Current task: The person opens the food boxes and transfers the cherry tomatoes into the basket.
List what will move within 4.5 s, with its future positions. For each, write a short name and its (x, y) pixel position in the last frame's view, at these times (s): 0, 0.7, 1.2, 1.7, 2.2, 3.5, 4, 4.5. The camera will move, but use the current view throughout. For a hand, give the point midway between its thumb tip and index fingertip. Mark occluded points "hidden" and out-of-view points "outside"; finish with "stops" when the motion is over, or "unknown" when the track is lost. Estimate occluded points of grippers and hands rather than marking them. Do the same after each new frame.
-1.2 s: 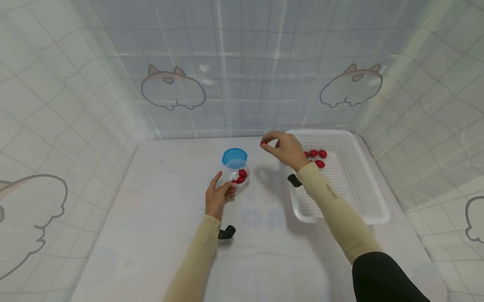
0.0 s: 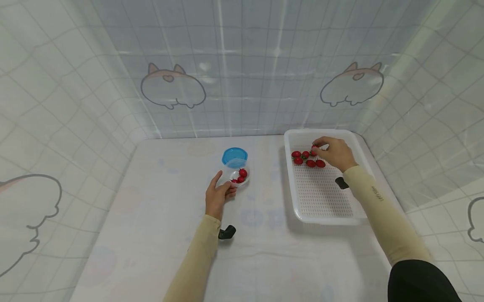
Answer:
red cherry tomato: (315, 150) (322, 156) (321, 157) hidden hidden (321, 158) stops
right hand: (309, 147) (317, 157) (317, 155) (306, 150) (280, 145) (232, 170) (232, 174) (233, 177)

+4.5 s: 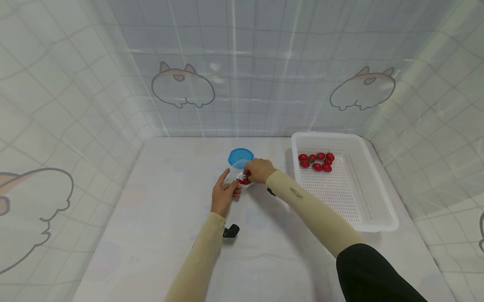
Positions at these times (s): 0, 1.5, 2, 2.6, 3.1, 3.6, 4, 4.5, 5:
red cherry tomato: (248, 175) (251, 162) (261, 153) (285, 146) (314, 143) (334, 149) (340, 152) (341, 155) (341, 156)
right hand: (239, 177) (242, 164) (252, 154) (276, 145) (307, 143) (328, 148) (333, 152) (334, 153) (325, 145)

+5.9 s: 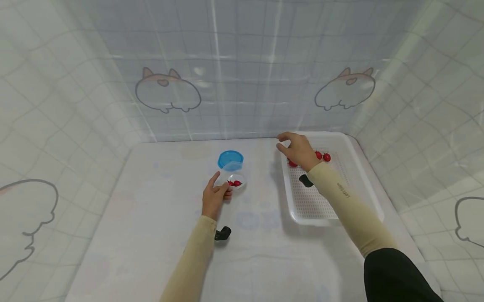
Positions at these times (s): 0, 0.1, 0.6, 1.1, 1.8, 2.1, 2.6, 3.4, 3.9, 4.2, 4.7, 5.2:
red cherry tomato: (237, 184) (237, 184) (237, 184) (237, 184) (237, 184) (237, 184) (237, 183) (237, 180) (237, 177) (238, 173) (241, 167) (255, 151)
right hand: (271, 142) (268, 142) (253, 145) (239, 156) (227, 172) (226, 177) (227, 182) (228, 184) (227, 182) (227, 179) (232, 169) (247, 152)

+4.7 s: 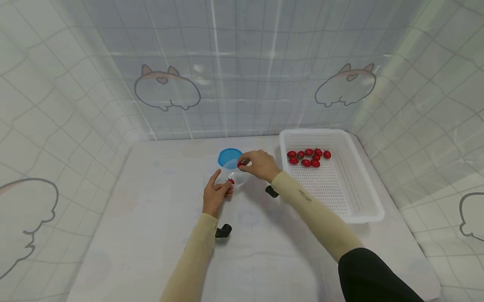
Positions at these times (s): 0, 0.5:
red cherry tomato: (241, 164) (255, 148)
right hand: (232, 167) (247, 150)

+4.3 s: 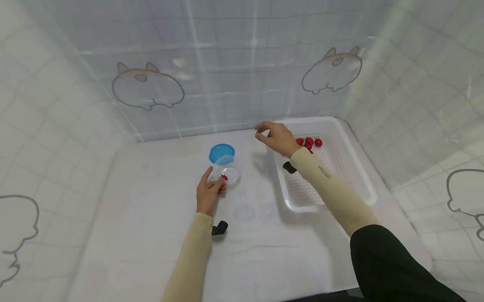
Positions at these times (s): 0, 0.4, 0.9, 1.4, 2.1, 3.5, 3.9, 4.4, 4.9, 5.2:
red cherry tomato: (225, 178) (225, 178) (225, 178) (225, 178) (225, 178) (224, 178) (225, 180) (228, 176) (231, 167) (242, 153)
right hand: (249, 132) (236, 139) (227, 149) (219, 158) (213, 166) (214, 183) (215, 184) (219, 182) (221, 174) (233, 155)

